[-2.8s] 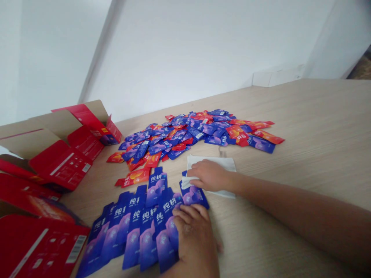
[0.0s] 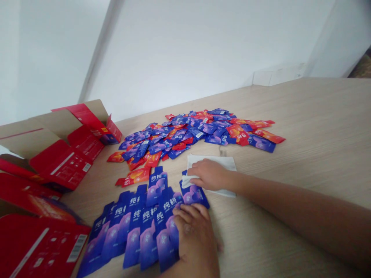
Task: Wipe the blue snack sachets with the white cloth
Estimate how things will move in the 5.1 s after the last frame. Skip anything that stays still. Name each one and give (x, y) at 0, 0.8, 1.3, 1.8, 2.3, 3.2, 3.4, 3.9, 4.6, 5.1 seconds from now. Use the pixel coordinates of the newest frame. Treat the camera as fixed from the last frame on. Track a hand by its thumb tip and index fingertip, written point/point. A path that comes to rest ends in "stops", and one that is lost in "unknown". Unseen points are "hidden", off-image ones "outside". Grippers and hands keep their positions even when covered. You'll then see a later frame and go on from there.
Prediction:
white cloth: (210, 175) (206, 180) (207, 178) (209, 177) (205, 181) (204, 180) (206, 176) (207, 177) (205, 180) (208, 176)
left hand: (206, 236)/(191, 207) (204, 229)/(191, 207) (206, 230)/(191, 208) (205, 228)/(191, 208) (205, 234)/(191, 208) (205, 230)/(192, 208) (205, 231)/(191, 207) (199, 223)/(191, 208) (207, 230)/(191, 208) (209, 238)/(191, 208)
right hand: (191, 183)/(192, 179) (191, 196)/(190, 191) (191, 193)/(189, 187) (190, 190)/(190, 185) (191, 196)/(190, 191) (191, 199)/(189, 193) (191, 192)/(190, 187) (190, 191)/(189, 187) (191, 198)/(189, 193) (190, 190)/(190, 185)

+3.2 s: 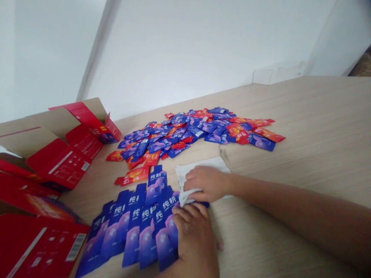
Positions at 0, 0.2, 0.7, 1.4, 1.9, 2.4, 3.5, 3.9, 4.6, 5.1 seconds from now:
left hand: (204, 228)/(192, 206) (205, 229)/(191, 206) (199, 222)/(190, 206) (206, 229)/(191, 207) (208, 236)/(191, 207) (201, 227)/(191, 207) (203, 229)/(191, 206) (200, 222)/(191, 207) (202, 224)/(191, 206) (202, 225)/(190, 207)
right hand: (191, 198)/(188, 192) (190, 191)/(189, 186) (190, 190)/(189, 185) (190, 197)/(189, 192) (190, 188)/(190, 183) (190, 195)/(189, 189) (190, 191)/(190, 187) (189, 198)/(187, 193) (191, 188)/(190, 183) (191, 191)/(190, 185)

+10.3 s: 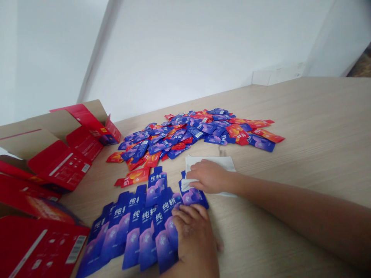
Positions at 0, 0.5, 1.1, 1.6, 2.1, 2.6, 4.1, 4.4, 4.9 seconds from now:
white cloth: (209, 175) (208, 178) (206, 181) (206, 180) (205, 180) (205, 181) (203, 182) (210, 173) (210, 173)
left hand: (203, 227)/(190, 208) (204, 227)/(191, 209) (207, 231)/(191, 208) (203, 229)/(191, 209) (206, 229)/(191, 208) (206, 233)/(191, 208) (205, 232)/(191, 209) (204, 235)/(190, 208) (204, 225)/(190, 208)
right hand: (191, 186)/(191, 181) (191, 192)/(190, 186) (191, 198)/(190, 192) (190, 197)/(190, 191) (189, 196)/(188, 189) (189, 196)/(187, 190) (188, 200)/(185, 193) (191, 183)/(191, 179) (192, 184)/(192, 179)

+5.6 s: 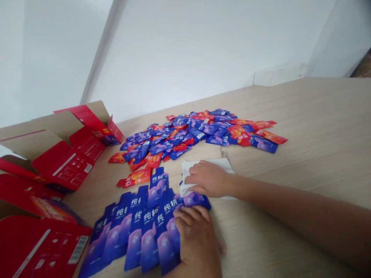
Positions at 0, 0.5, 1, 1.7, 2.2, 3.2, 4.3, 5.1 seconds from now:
right hand: (191, 192)/(190, 187) (192, 189)/(191, 183) (191, 184)/(191, 181) (189, 203)/(187, 197) (189, 195)/(189, 189) (191, 188)/(190, 183) (192, 201)/(189, 194) (194, 183)/(194, 179)

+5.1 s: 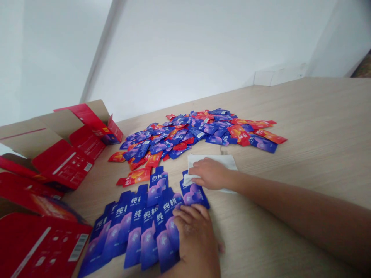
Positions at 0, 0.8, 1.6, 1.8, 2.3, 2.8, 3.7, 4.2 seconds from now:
white cloth: (211, 173) (205, 183) (212, 172) (210, 175) (210, 174) (211, 173) (211, 175) (209, 176)
left hand: (206, 234)/(192, 207) (208, 236)/(192, 208) (204, 229)/(191, 208) (203, 224)/(191, 208) (204, 231)/(192, 208) (206, 235)/(192, 209) (205, 230)/(192, 208) (209, 235)/(192, 208)
right hand: (193, 182)/(193, 178) (189, 199)/(188, 192) (194, 182)/(193, 177) (192, 184)/(192, 179) (192, 182)/(192, 177) (193, 183)/(194, 179) (192, 186)/(193, 181) (194, 188)/(191, 185)

